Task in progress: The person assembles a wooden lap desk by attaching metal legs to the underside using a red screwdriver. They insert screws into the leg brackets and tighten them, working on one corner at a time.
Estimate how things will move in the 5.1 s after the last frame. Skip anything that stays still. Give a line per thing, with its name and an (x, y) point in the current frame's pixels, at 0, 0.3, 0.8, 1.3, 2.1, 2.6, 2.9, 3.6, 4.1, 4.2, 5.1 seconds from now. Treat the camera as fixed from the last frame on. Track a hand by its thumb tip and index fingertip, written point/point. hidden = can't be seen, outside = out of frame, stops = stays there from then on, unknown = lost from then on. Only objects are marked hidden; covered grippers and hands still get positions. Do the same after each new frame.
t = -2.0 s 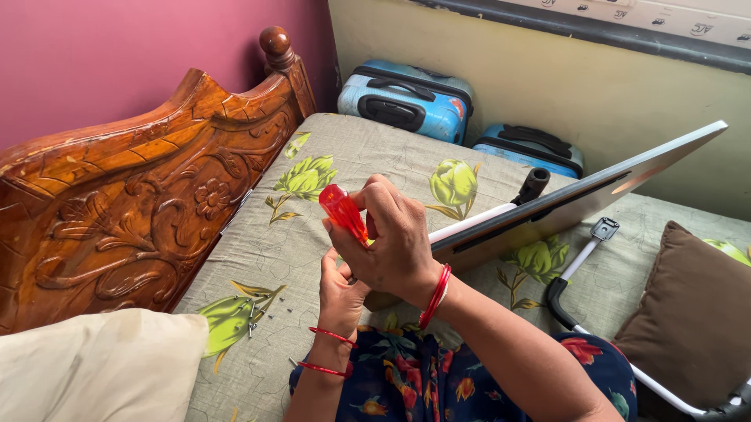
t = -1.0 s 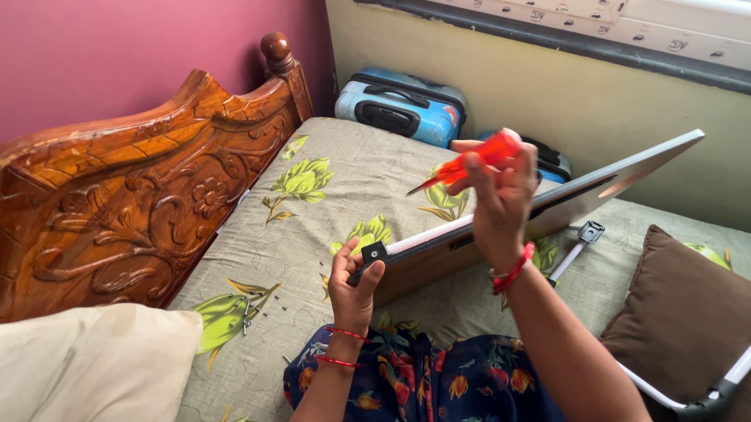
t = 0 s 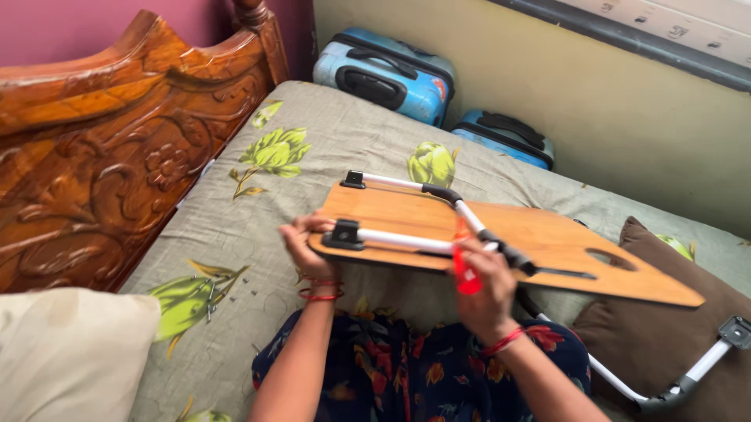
red screwdriver: (466, 258) (445, 268) (438, 268) (448, 250) (391, 212) (324, 227) (347, 216) (422, 230) (424, 233) (424, 234) (417, 229)
wooden lap desk with metal leg: (499, 240) (499, 248) (489, 235) (479, 211) (474, 190) (470, 195) stops
small dark screw: (304, 227) (304, 227) (304, 227) (304, 227) (304, 227) (292, 234) (301, 227) (367, 238) stops
left hand: (280, 231)/(324, 225) (297, 245)/(320, 223) (326, 257)/(340, 256) (330, 260)/(345, 266) (351, 239)/(340, 239) (335, 243)/(336, 241) (321, 242)/(322, 237) (360, 240)/(365, 242) (360, 244)/(364, 241) (362, 245)/(366, 242) (370, 238)/(379, 237)
right hand: (449, 264)/(466, 254) (430, 292)/(444, 288) (430, 296)/(429, 291) (432, 278)/(432, 267) (396, 224)/(402, 204) (327, 225)/(327, 217) (364, 207)/(359, 204) (455, 216)/(443, 217) (457, 221)/(447, 219) (455, 220)/(446, 218) (441, 227)/(440, 215)

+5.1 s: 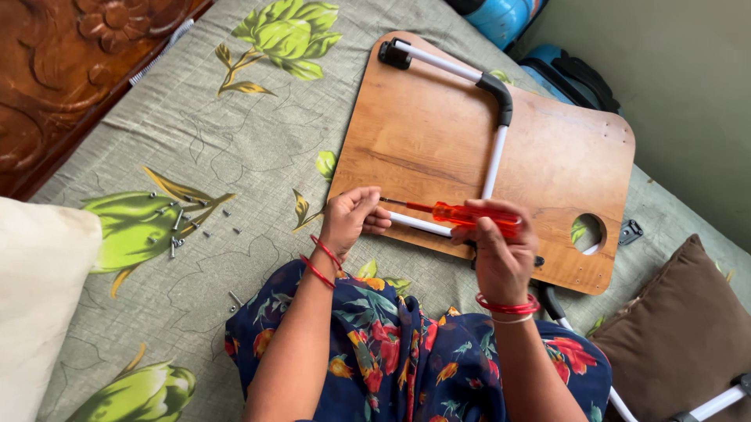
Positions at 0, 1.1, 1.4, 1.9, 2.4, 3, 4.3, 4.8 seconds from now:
red screwdriver: (452, 212) (391, 191) (388, 193) (366, 186) (363, 187) (360, 191) (390, 198) (374, 210)
small dark screw: (381, 198) (355, 208) (356, 209) (350, 208) (349, 208) (348, 206) hidden hidden
left hand: (374, 194)/(382, 193) (313, 169)/(318, 167) (314, 169)/(318, 168) (316, 171)/(322, 169) (318, 172)/(323, 171) (318, 170)/(323, 169) (402, 197)/(394, 174) (391, 202)/(382, 183)
right hand: (487, 221)/(488, 203) (401, 200)/(410, 170) (396, 201)/(405, 172) (392, 192)/(382, 178) (382, 199)/(376, 180) (381, 204)/(372, 187) (395, 205)/(391, 190) (376, 199)/(385, 190)

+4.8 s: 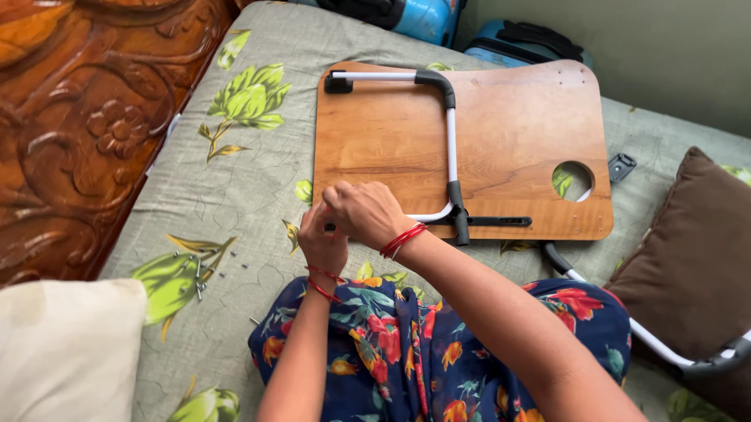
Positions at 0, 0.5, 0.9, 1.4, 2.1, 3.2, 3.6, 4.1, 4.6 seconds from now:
right hand: (330, 216)/(335, 206) (329, 206)/(337, 198) (334, 223)/(329, 212) (325, 209)/(333, 208) (317, 213)/(326, 211) (336, 220)/(346, 214) (325, 211)/(334, 211) (338, 228)/(349, 228) (342, 232)/(352, 227)

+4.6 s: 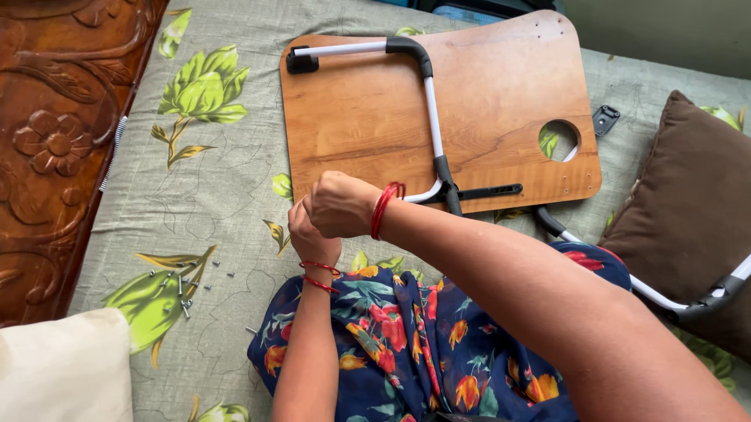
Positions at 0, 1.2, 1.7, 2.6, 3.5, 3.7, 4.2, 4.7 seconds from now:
red screwdriver: hidden hidden hidden (236, 236) (236, 220) (279, 202) (303, 205) (317, 200)
small dark screw: (230, 275) (230, 275) (230, 275) (230, 275) (199, 243) (233, 220) (274, 215) (281, 211)
left hand: (336, 212)/(325, 203) (349, 212)/(332, 206) (337, 210)/(321, 202) (293, 214)/(292, 204) (262, 214)/(279, 208) (245, 218)/(276, 210) (255, 212)/(286, 203) (264, 204)/(293, 201)
right hand: (330, 223)/(341, 216) (315, 210)/(326, 214) (318, 208)/(323, 212) (249, 246)/(258, 226) (253, 223)/(257, 203) (289, 206)/(297, 192) (314, 208)/(325, 195) (327, 198)/(337, 192)

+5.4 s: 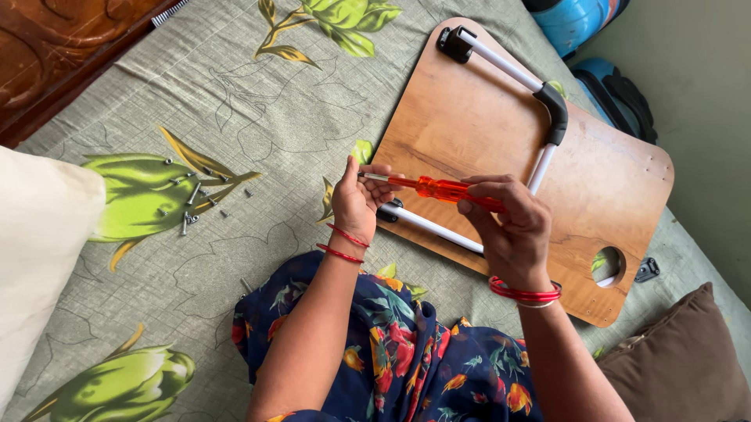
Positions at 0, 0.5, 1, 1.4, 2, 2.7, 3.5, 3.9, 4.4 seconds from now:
red screwdriver: (437, 189) (442, 187) (389, 192) (381, 193) (377, 195) (416, 195) hidden hidden hidden
small dark screw: (360, 175) (372, 175) (370, 203) hidden hidden hidden hidden hidden hidden
left hand: (347, 157)/(383, 169) (303, 162)/(334, 154) (292, 166)/(314, 153) (297, 164)/(318, 153) (301, 161)/(324, 153) (328, 165)/(340, 166) (341, 180)/(366, 165) (330, 177)/(362, 167) (322, 175)/(353, 168)
right hand: (461, 202)/(467, 193) (462, 196)/(472, 186) (394, 197)/(392, 183) (386, 197)/(384, 184) (380, 205)/(377, 182) (419, 214)/(415, 207) (399, 200)/(415, 187) (394, 218)/(398, 209) (387, 208)/(391, 196)

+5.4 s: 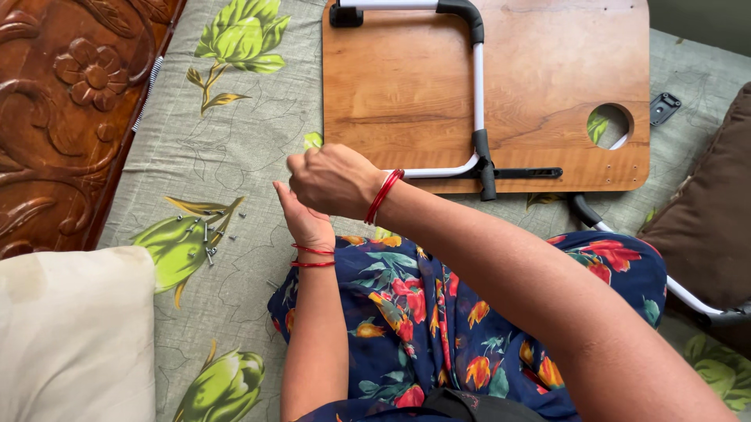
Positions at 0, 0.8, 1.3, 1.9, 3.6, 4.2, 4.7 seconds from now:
red screwdriver: hidden hidden hidden hidden (212, 237) (201, 224) (214, 211)
left hand: (275, 186)/(301, 166) (285, 183)/(307, 168) (282, 183)/(311, 163) (283, 183)/(318, 166) (314, 196)/(320, 186) (297, 200)/(306, 183) (295, 195)/(309, 177)
right hand: (302, 187)/(318, 181) (323, 191)/(336, 191) (308, 183)/(322, 191) (312, 175)/(320, 182) (234, 246)/(223, 228) (222, 233)/(210, 214) (229, 219)/(220, 201)

